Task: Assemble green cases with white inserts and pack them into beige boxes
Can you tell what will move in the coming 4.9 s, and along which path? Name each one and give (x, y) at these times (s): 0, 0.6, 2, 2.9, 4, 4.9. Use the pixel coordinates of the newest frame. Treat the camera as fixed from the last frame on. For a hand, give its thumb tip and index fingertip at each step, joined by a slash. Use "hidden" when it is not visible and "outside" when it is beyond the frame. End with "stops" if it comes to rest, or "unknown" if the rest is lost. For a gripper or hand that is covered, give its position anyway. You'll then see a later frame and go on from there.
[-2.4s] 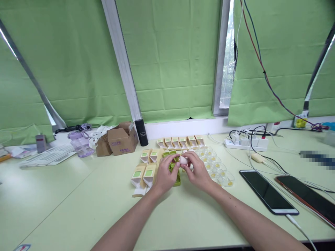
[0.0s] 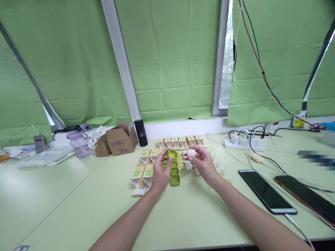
white rounded insert: (192, 153) (189, 168) (191, 172) hidden hidden hidden
green case: (171, 155) (171, 154) (173, 156) (180, 159) (183, 160) (182, 161)
left hand: (172, 157)/(169, 149) (172, 157)/(169, 149) (173, 159)/(170, 149) (182, 162)/(178, 160) (178, 162)/(176, 157) (176, 162)/(177, 163)
right hand: (188, 158)/(190, 149) (193, 171)/(187, 167) (194, 166)/(188, 161) (181, 165)/(182, 154) (182, 165)/(182, 155) (181, 168)/(180, 157)

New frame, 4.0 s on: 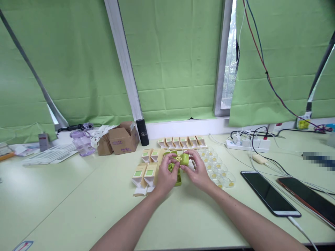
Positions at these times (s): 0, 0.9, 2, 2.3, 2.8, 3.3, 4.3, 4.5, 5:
green case: (184, 160) (183, 161) (183, 158) (182, 160) (180, 162) (179, 163) (176, 159) (172, 154) (174, 153)
small pale yellow ring: (178, 159) (178, 162) hidden hidden hidden hidden (182, 161) (183, 162) (183, 166)
left hand: (179, 161)/(177, 156) (178, 162)/(179, 163) (179, 164)/(177, 155) (181, 166)/(180, 154) (181, 167)/(182, 156) (180, 168)/(184, 158) (175, 162)/(178, 153) (173, 158)/(172, 149) (174, 158)/(172, 149)
right hand: (183, 165)/(184, 155) (182, 168)/(181, 156) (185, 163)/(184, 148) (186, 166)/(183, 152) (187, 162)/(181, 160) (188, 162)/(183, 164) (187, 163)/(182, 165) (188, 162)/(183, 165) (184, 168)/(183, 170)

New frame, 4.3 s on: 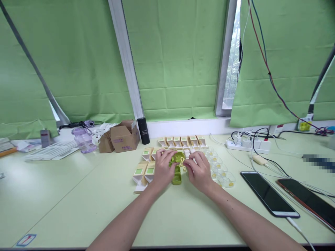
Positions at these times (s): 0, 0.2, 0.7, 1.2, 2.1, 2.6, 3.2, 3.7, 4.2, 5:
green case: (177, 158) (173, 153) (174, 153) (175, 153) (172, 152) (167, 147) (166, 178) stops
small pale yellow ring: (182, 160) (184, 161) (183, 165) (183, 169) hidden hidden hidden hidden (184, 168) (184, 168)
left hand: (176, 161)/(179, 152) (173, 157)/(173, 148) (174, 157)/(173, 148) (175, 157)/(173, 148) (170, 151)/(170, 155) (167, 151)/(166, 153) (159, 182)/(162, 189) (162, 185)/(163, 193) (161, 181)/(165, 183) (127, 153)/(129, 154)
right hand: (187, 162)/(183, 165) (188, 161)/(183, 164) (184, 167)/(183, 169) (187, 163)/(185, 165) (184, 170)/(182, 172) (184, 170)/(181, 172) (184, 170)/(182, 173) (184, 170)/(181, 173) (189, 167)/(187, 169) (252, 188)/(262, 175)

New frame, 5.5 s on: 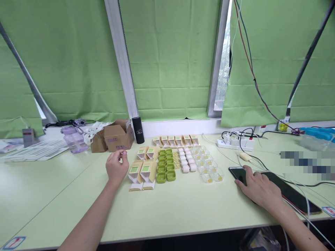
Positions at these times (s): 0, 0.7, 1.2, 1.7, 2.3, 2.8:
right hand: (238, 178)/(246, 168) (246, 177)/(247, 171) (256, 181)/(247, 177) (265, 180)/(253, 175) (256, 187)/(245, 177) (264, 187)/(254, 182)

